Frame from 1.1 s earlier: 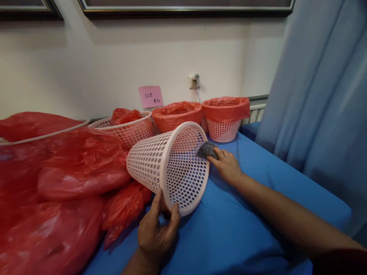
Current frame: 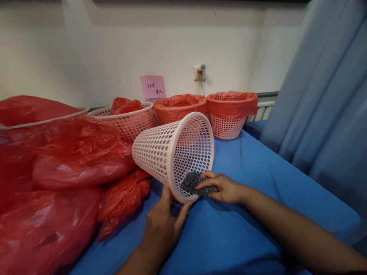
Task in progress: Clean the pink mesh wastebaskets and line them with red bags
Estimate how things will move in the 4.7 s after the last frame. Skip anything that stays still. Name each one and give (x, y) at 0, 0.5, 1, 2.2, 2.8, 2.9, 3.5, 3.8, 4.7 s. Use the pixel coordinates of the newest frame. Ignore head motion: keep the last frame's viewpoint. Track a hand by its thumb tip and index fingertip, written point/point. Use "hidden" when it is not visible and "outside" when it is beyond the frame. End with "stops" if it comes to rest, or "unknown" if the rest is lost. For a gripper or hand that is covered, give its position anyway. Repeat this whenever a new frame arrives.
gray cleaning cloth: (196, 184) (203, 170) (205, 165) (196, 188) (208, 162) (201, 176) (211, 156) (197, 184) (200, 179)
left hand: (189, 201)/(170, 176) (180, 202)/(170, 180) (188, 203)/(171, 176) (184, 198)/(164, 175) (176, 198)/(163, 178) (183, 200)/(167, 176) (178, 199)/(168, 178) (188, 200)/(168, 175) (182, 202)/(168, 180)
right hand: (210, 197)/(195, 190) (215, 182)/(202, 175) (213, 176)/(204, 167) (210, 211)/(193, 186) (221, 174)/(207, 163) (215, 189)/(199, 177) (223, 171)/(209, 163) (211, 198)/(194, 188) (216, 186)/(200, 178)

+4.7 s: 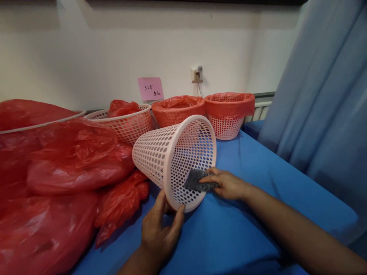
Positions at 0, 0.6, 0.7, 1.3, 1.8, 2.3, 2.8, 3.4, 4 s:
gray cleaning cloth: (200, 181) (195, 185) (195, 187) (204, 167) (206, 164) (199, 187) (211, 149) (179, 195) (142, 185)
left hand: (181, 205)/(166, 182) (191, 207)/(173, 181) (188, 206)/(171, 182) (179, 203)/(162, 180) (181, 204)/(168, 182) (183, 205)/(166, 182) (175, 205)/(162, 182) (170, 205)/(162, 181) (171, 208)/(170, 193)
right hand: (216, 187)/(200, 180) (208, 197)/(193, 186) (207, 202)/(192, 189) (219, 177)/(204, 167) (219, 175)/(205, 167) (215, 199)/(197, 190) (223, 162)/(211, 154) (184, 196)/(174, 174) (164, 210)/(141, 206)

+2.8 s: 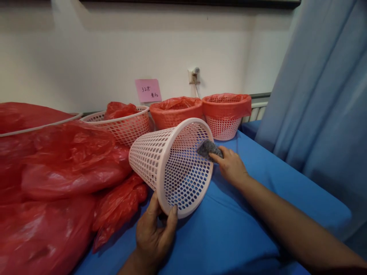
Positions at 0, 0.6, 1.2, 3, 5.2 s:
pink mesh wastebasket: (172, 163) (173, 158) (174, 154) (177, 161) (173, 157)
gray cleaning cloth: (209, 150) (177, 197) (139, 188) (205, 187) (200, 214)
left hand: (173, 207)/(160, 185) (168, 207)/(160, 184) (170, 210)/(168, 195) (174, 203)/(161, 179) (173, 199)/(164, 175)
right hand: (221, 163)/(209, 156) (182, 198)/(171, 176) (162, 213)/(138, 210) (220, 190)/(211, 192) (200, 204)/(191, 210)

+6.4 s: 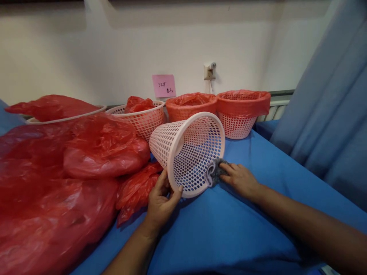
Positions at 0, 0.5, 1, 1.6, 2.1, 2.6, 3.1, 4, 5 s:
gray cleaning cloth: (215, 172) (227, 134) (172, 194) (220, 167) (223, 120) (183, 204) (219, 147) (217, 163) (214, 169)
left hand: (183, 187)/(169, 164) (182, 187)/(170, 165) (149, 180)/(168, 174) (181, 187)/(170, 164) (180, 186)/(170, 165) (166, 183)/(170, 169) (173, 187)/(170, 165) (175, 186)/(170, 167) (176, 185)/(173, 168)
right hand: (225, 179)/(220, 180) (225, 134)/(224, 125) (190, 207)/(174, 206) (229, 175)/(222, 172) (222, 128)/(220, 116) (204, 207)/(192, 208) (228, 158)/(220, 149) (228, 172)/(218, 167) (221, 171)/(215, 164)

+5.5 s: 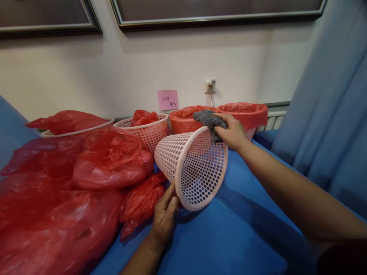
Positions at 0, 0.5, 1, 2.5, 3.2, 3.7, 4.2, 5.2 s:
pink mesh wastebasket: (192, 163) (192, 163) (192, 163) (196, 155) (205, 164) (208, 163) stops
gray cleaning cloth: (210, 122) (198, 209) (234, 133) (221, 193) (241, 183) (242, 185) (253, 195) (253, 195)
empty red plastic bag: (140, 203) (140, 203) (140, 203) (140, 203) (140, 203) (156, 195) (160, 201) (171, 216)
right hand: (219, 129)/(214, 116) (209, 225)/(205, 225) (236, 150)/(233, 137) (233, 205)/(221, 194) (247, 191)/(243, 182) (240, 196)/(236, 189) (168, 231)/(166, 211) (190, 220)/(186, 225)

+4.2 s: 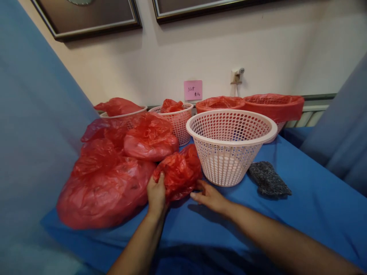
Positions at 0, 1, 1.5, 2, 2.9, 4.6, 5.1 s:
empty red plastic bag: (182, 175) (191, 188) (182, 198) (169, 190) (182, 174) (203, 153) (189, 128)
right hand: (190, 195)/(188, 182) (208, 190)/(205, 194) (211, 186)/(209, 185) (224, 192)/(217, 190) (216, 209)/(220, 187) (326, 119)/(335, 124) unknown

